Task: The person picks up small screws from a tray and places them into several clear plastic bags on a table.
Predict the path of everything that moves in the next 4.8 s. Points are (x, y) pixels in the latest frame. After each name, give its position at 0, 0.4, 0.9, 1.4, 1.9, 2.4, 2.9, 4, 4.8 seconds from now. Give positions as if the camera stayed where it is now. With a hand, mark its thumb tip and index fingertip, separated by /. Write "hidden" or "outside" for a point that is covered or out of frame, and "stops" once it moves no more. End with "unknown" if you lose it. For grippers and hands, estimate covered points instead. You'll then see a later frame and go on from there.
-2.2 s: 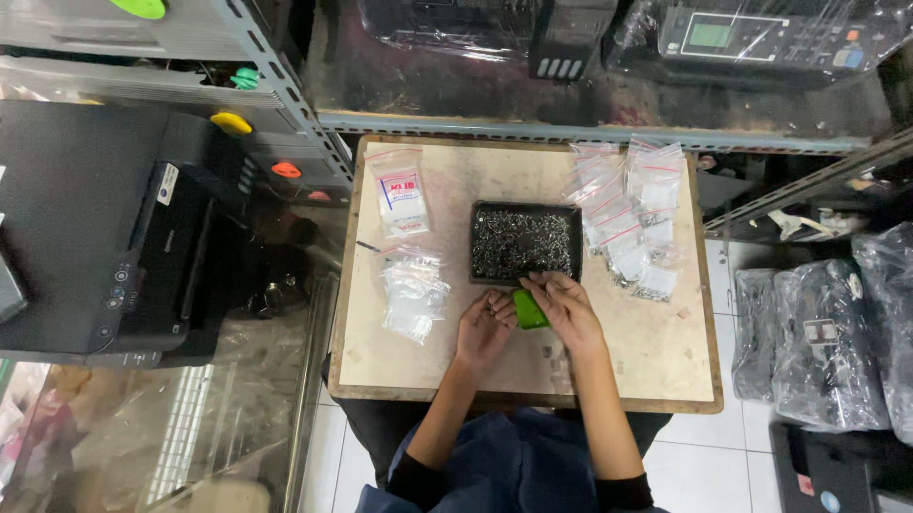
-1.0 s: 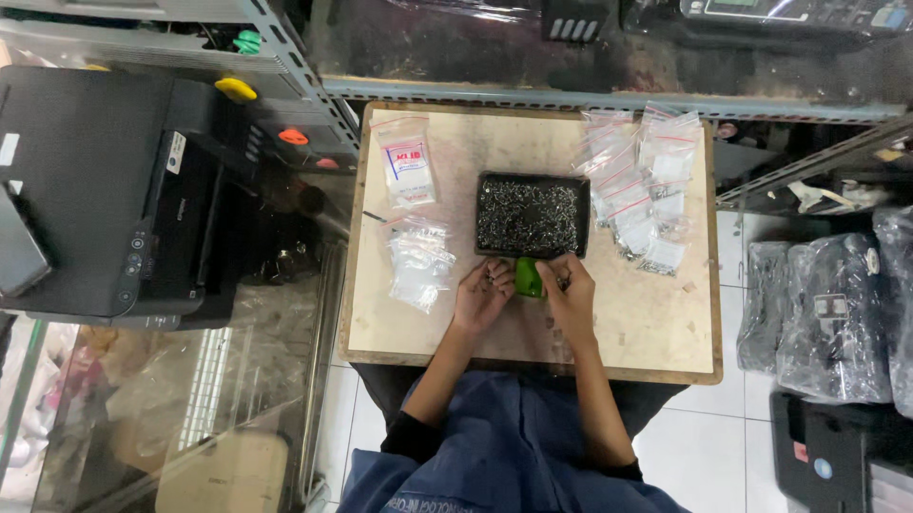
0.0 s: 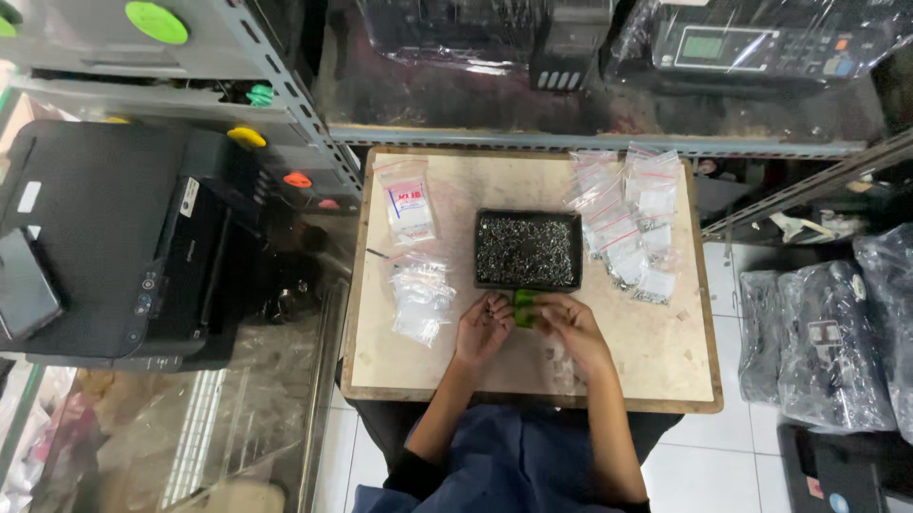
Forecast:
right hand: (539, 310)/(532, 296) (537, 310)/(528, 298) (546, 300)/(542, 298) (551, 304)/(545, 298) (540, 303)/(547, 309) (548, 312)/(534, 294) (550, 303)/(542, 297) (531, 309)/(529, 305) (552, 298)/(545, 287)

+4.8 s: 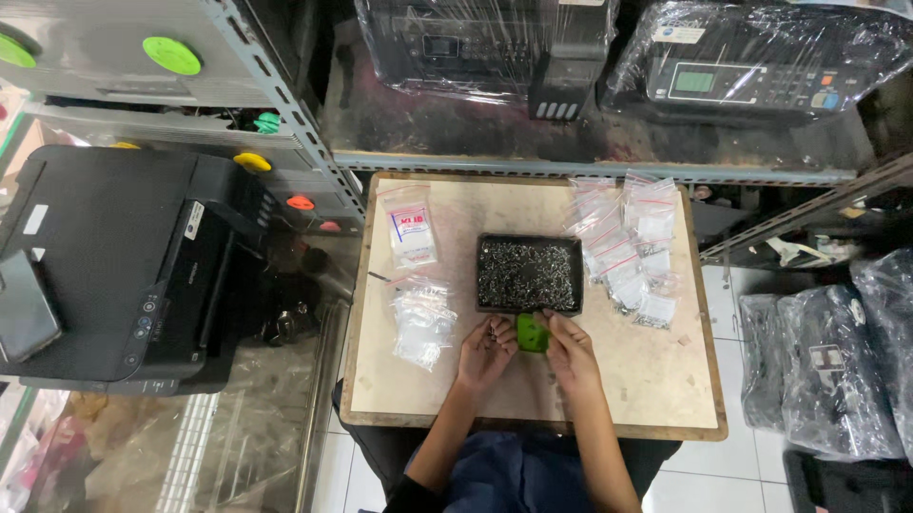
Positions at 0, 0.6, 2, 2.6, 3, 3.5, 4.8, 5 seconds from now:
handful of small screws: (492, 339) (493, 339) (467, 356) (422, 361) (453, 348) (518, 337) (570, 341) (573, 337)
left hand: (490, 319)/(490, 324) (490, 320)/(490, 325) (450, 324)/(455, 356) (402, 331)/(409, 354) (435, 316)/(443, 344) (504, 307)/(533, 330) (476, 311)/(481, 333) (475, 309)/(472, 333)
right hand: (553, 321)/(545, 310) (539, 320)/(539, 309) (481, 330)/(470, 323) (481, 329)/(473, 322) (536, 334)/(534, 324) (538, 339)/(532, 336) (560, 326)/(548, 309) (567, 316)/(554, 311)

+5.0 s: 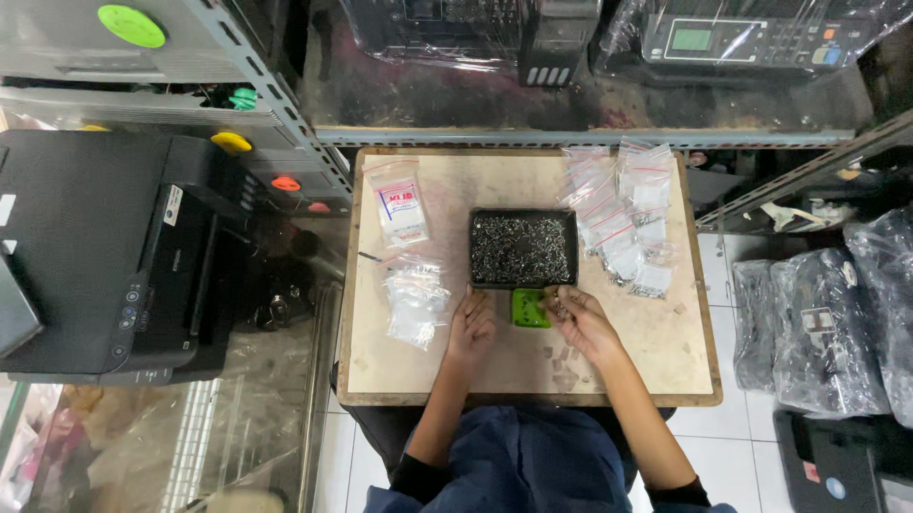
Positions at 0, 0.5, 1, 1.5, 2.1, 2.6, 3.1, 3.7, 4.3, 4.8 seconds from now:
right hand: (559, 290)/(546, 286) (554, 286)/(538, 292) (552, 280)/(540, 290) (553, 282)/(544, 294) (555, 278)/(532, 282) (547, 285)/(527, 292) (546, 284)/(557, 321) (539, 282)/(555, 332) (549, 293)/(539, 297) (547, 292)/(531, 279)

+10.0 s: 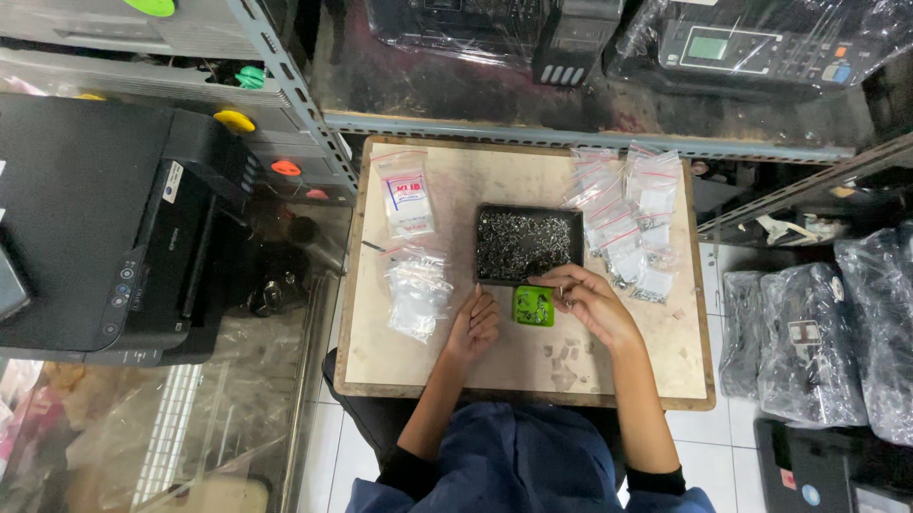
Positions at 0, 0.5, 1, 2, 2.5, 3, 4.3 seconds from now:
right hand: (564, 296)/(545, 275) (556, 289)/(541, 276) (522, 339)/(514, 342) (563, 295)/(548, 270) (550, 281)/(543, 274) (563, 280)/(540, 268) (555, 294)/(545, 278)

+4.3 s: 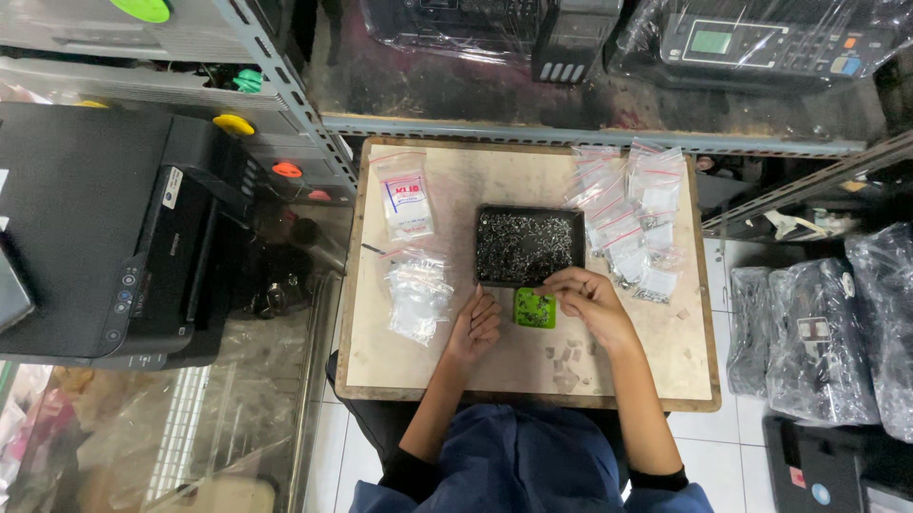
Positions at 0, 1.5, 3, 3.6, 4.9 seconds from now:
right hand: (555, 297)/(544, 281) (560, 297)/(551, 275) (557, 298)/(558, 283) (552, 297)/(554, 281) (576, 300)/(564, 280)

